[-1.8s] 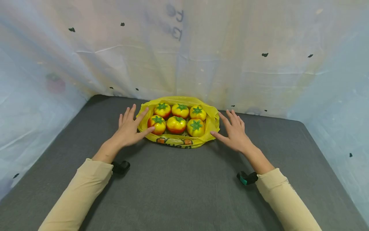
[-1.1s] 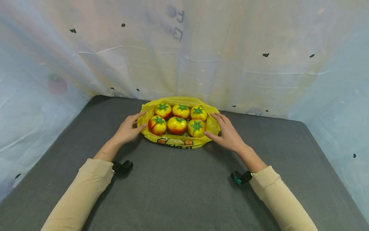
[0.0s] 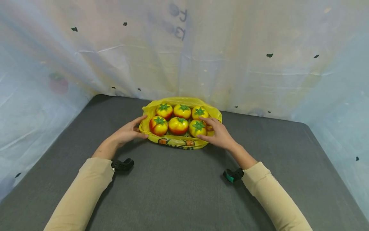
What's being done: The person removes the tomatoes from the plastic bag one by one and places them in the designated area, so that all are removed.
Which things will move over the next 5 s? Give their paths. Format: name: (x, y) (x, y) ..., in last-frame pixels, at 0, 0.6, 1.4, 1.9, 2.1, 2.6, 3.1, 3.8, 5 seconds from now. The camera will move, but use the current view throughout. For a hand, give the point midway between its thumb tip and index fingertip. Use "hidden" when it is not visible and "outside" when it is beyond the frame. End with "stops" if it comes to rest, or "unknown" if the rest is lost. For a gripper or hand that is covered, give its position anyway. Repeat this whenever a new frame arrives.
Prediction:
yellow-red tomato: (198, 128) (199, 128) (212, 118) (222, 114) (227, 113) (232, 114) (233, 118) (233, 118) (237, 117)
right hand: (196, 128) (197, 127) (212, 117) (222, 113) (228, 111) (234, 112) (234, 116) (235, 114) (206, 102)

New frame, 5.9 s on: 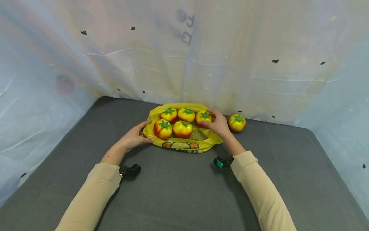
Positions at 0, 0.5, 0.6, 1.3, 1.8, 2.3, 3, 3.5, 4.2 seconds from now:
yellow-red tomato: (204, 119) (205, 118) (205, 118) (212, 118) (223, 120) (238, 120) (254, 124) (259, 127) (260, 129)
right hand: (201, 115) (202, 116) (202, 115) (209, 115) (220, 118) (234, 119) (250, 122) (255, 126) (257, 127)

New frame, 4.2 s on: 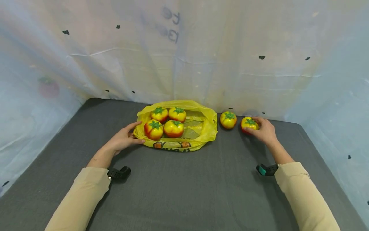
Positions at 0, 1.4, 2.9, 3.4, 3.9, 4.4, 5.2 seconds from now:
yellow-red tomato: (177, 114) (177, 114) (177, 114) (177, 114) (177, 114) (182, 114) (190, 116)
right hand: (248, 123) (235, 107) (182, 110) (177, 112) (176, 113) (180, 113) (188, 115)

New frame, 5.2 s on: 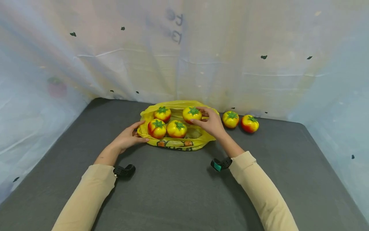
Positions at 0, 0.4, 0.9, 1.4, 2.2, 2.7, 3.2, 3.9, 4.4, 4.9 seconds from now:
yellow-red tomato: (192, 115) (197, 116) (206, 118) (215, 121) (227, 122) (235, 122) (244, 121) (256, 119) (264, 119) (270, 120)
right hand: (191, 114) (196, 115) (205, 118) (214, 121) (226, 123) (235, 123) (245, 122) (258, 119) (266, 118) (273, 119)

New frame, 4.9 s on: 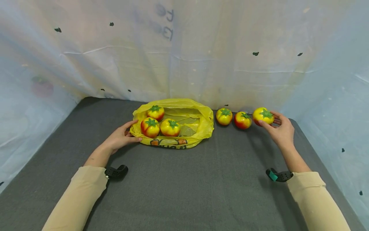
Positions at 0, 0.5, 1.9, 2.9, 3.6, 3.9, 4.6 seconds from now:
right hand: (265, 116) (265, 118) (264, 119) (263, 113) (250, 112) (244, 112) (233, 115)

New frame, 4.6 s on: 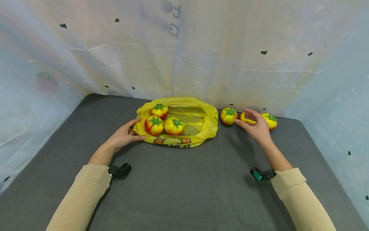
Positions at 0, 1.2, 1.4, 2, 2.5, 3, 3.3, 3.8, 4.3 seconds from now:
right hand: (238, 115) (220, 120) (216, 121) (203, 122) (194, 124) (185, 125) (179, 126) (174, 125) (173, 126)

